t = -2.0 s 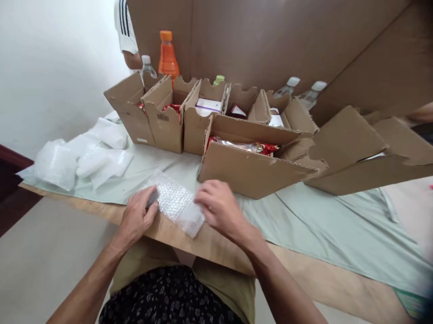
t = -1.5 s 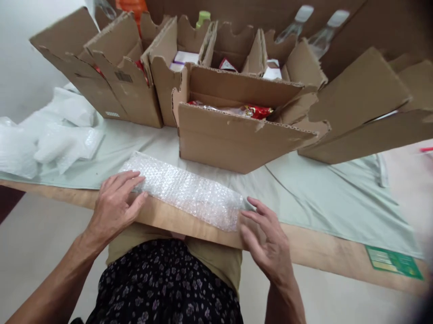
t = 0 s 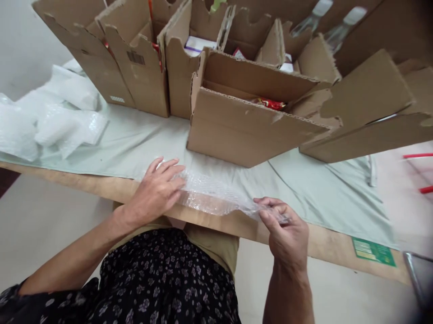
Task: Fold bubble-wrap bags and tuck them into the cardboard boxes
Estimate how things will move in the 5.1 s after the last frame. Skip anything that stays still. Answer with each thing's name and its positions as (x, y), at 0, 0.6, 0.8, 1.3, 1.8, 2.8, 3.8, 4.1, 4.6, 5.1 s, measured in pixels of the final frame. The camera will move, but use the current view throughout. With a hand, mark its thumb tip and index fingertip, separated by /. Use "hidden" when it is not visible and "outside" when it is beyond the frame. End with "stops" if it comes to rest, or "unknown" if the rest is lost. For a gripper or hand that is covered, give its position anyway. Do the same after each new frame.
bubble-wrap bag: (210, 194) (204, 206) (207, 202) (212, 192) (209, 193) (207, 198) (168, 174) (167, 179) (161, 154) (166, 155)
left hand: (180, 188)/(184, 184) (186, 170)/(180, 175) (190, 165)/(183, 170) (203, 195)/(214, 180) (165, 216)/(171, 185) (157, 181)/(152, 179) (160, 116)/(163, 107) (161, 184)/(169, 174) (150, 185)/(158, 174) (151, 184)/(159, 179)
right hand: (261, 209)/(271, 221) (274, 226)/(296, 191) (256, 200)/(254, 189) (236, 193)/(240, 170) (250, 236)/(260, 209) (263, 207)/(266, 208) (179, 223)/(172, 200) (172, 228)/(165, 219) (170, 184)/(180, 165) (175, 192)/(167, 186)

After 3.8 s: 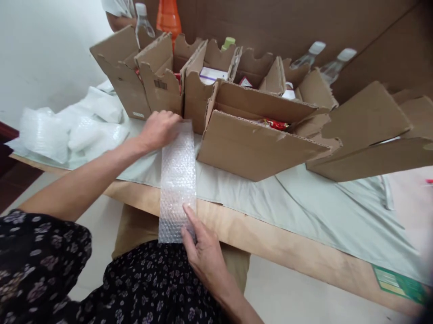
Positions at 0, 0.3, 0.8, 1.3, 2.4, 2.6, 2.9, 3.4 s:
bubble-wrap bag: (178, 182) (177, 187) (173, 164) (176, 165) (175, 177) (175, 175) (172, 185) (177, 180)
left hand: (174, 130)/(177, 123) (171, 191)/(179, 182) (161, 191)/(168, 182) (162, 191)/(168, 187) (162, 186)/(164, 177) (164, 187)/(165, 177) (161, 192)/(163, 181) (158, 196)/(157, 183)
right hand: (185, 231)/(180, 208) (179, 234)/(172, 225) (180, 191)/(189, 175) (183, 200)/(175, 193) (184, 197)/(181, 185) (184, 196)/(178, 187) (184, 199)/(182, 184) (183, 190)/(179, 182)

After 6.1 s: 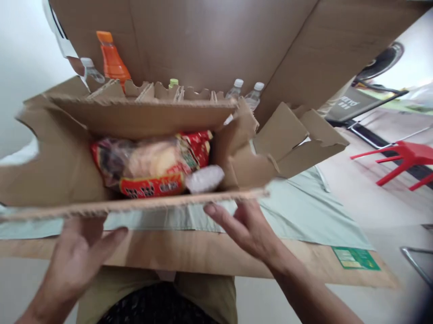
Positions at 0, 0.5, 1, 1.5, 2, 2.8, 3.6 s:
bubble-wrap bag: (205, 179) (235, 203) hidden hidden hidden hidden hidden
cardboard box with red snack packets: (145, 157) (204, 187) (303, 210) (297, 191) (285, 160) (278, 138) (278, 138)
cardboard box with white carton: (233, 101) (233, 101) (233, 101) (233, 101) (233, 101) (233, 101) (293, 214)
left hand: (130, 218)/(132, 198) (165, 233)/(163, 203) (241, 189)/(237, 161) (251, 223)/(253, 192) (249, 227)/(252, 193) (243, 223)/(250, 207) (213, 234)/(220, 235)

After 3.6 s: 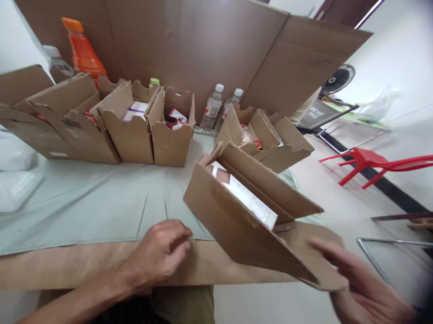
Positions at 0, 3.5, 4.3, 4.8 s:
cardboard box with white carton: (260, 216) (175, 160) stops
left hand: (186, 241)/(193, 240) outside outside unknown

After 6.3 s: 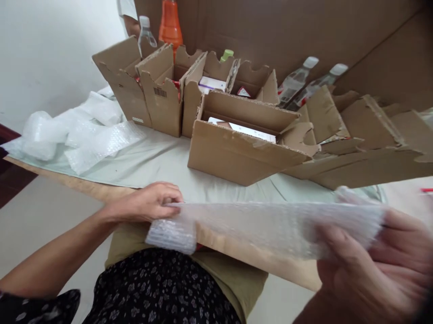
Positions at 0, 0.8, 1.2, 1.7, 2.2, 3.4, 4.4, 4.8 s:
bubble-wrap bag: (260, 225) (212, 201) (206, 201) (212, 203) (203, 199) (151, 201) (156, 175) (152, 175)
left hand: (179, 209)/(175, 213) (177, 184)/(181, 156) (189, 214)/(190, 189) (167, 206)/(167, 182) (158, 179)/(152, 175) (144, 225)/(160, 213) (145, 204)/(143, 182) (150, 211)/(151, 202)
right hand: (314, 218)/(342, 197) (282, 221)/(302, 206) (207, 215)/(212, 194) (266, 235)/(273, 219) (246, 207)/(246, 199) (158, 260)/(148, 255) (175, 198)/(174, 183) (173, 199)/(176, 183)

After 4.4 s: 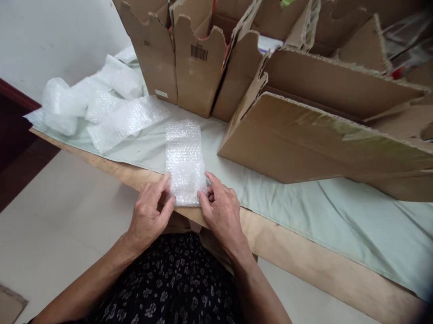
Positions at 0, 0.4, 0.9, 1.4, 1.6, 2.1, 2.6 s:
bubble-wrap bag: (185, 164) (181, 164) (179, 166) (176, 169) (179, 171) (180, 176) (183, 180)
left hand: (173, 195)/(173, 172) (177, 203)/(178, 193) (172, 208)/(178, 204) (171, 207)/(174, 203) (168, 200)/(170, 191) (172, 208)/(174, 198) (172, 198)/(170, 183)
right hand: (203, 191)/(203, 174) (203, 193)/(206, 175) (200, 203)/(187, 203) (199, 201)/(191, 196) (197, 196)/(195, 186) (191, 205)/(185, 200) (192, 201)/(187, 192)

